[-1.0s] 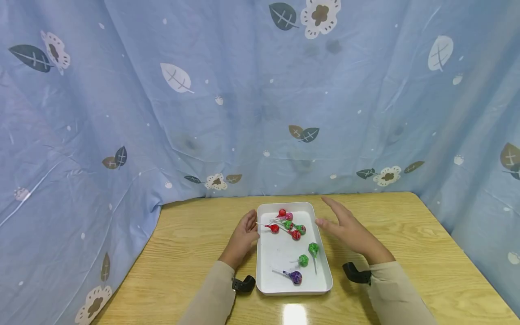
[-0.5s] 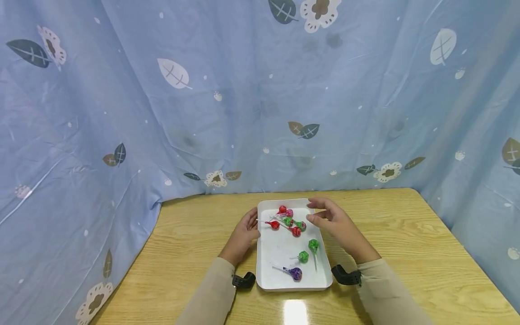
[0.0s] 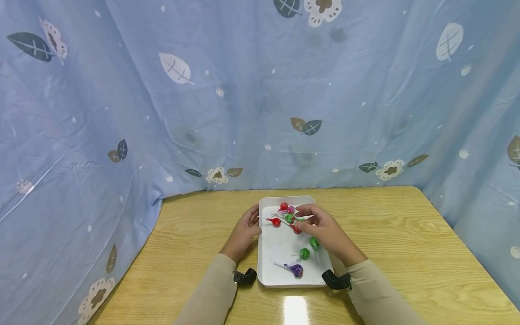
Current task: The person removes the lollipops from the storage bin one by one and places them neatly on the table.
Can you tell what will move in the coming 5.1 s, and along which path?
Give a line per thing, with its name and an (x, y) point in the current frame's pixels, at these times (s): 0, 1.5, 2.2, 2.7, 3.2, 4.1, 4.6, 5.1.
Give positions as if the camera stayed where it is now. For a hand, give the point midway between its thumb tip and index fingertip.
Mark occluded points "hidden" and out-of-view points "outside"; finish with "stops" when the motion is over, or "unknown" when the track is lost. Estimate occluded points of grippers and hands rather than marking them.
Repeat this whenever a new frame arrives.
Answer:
red lollipop: (296, 228) (292, 239) (299, 238) (305, 229) (302, 221) (330, 205) (348, 208) (360, 207)
right hand: (297, 220) (292, 243) (295, 229) (301, 215) (301, 222) (330, 206) (349, 208) (362, 206)

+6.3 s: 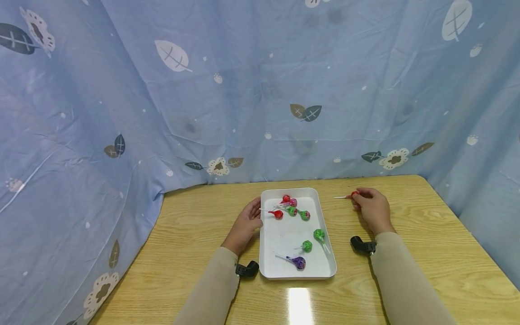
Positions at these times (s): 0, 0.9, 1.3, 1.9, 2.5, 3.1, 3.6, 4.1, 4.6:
red lollipop: (276, 214) (276, 214) (276, 214) (276, 214) (276, 214) (276, 214) (274, 215) (273, 225) (279, 236)
right hand: (359, 192) (363, 183) (351, 181) (312, 187) (285, 206) (281, 214) (279, 221) (276, 235) (281, 240)

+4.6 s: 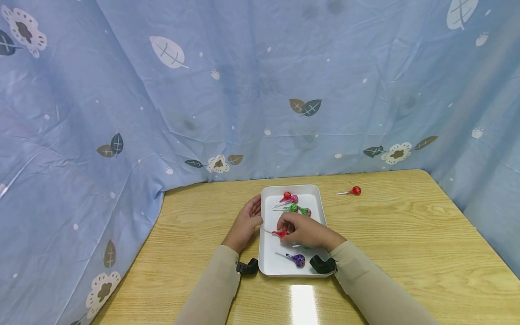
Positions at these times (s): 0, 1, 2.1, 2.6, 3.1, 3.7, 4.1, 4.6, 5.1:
red lollipop: (280, 234) (287, 212) (295, 205) (306, 197) (315, 195) (326, 194) (337, 192) (353, 193) (357, 194)
right hand: (282, 238) (286, 215) (297, 203) (308, 196) (318, 192) (331, 189) (342, 186) (359, 185) (364, 187)

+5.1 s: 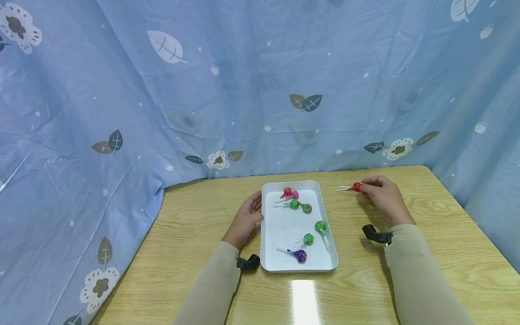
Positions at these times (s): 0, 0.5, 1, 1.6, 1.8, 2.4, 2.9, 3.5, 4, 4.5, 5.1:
right hand: (365, 183) (364, 186) (364, 189) (362, 190) (364, 189) (365, 188) (368, 178) (355, 173) (339, 176) (325, 181) (310, 189)

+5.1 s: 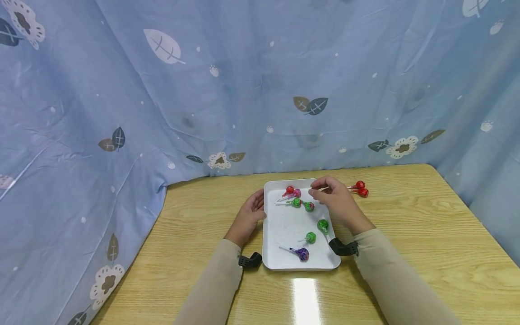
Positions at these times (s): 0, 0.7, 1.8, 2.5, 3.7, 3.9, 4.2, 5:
right hand: (313, 189) (299, 201) (303, 206) (304, 210) (301, 206) (302, 205) (303, 203) (308, 198)

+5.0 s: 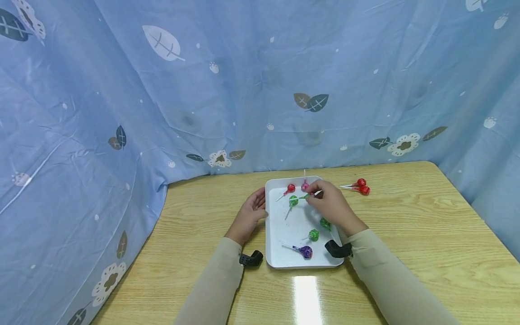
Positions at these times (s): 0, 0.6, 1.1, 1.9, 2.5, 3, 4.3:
green and red lollipop: (308, 196) (313, 193) (317, 191) (321, 189) (324, 189) (328, 187) (342, 184)
right hand: (308, 196) (314, 192) (319, 190) (324, 189) (328, 187) (331, 187) (346, 184)

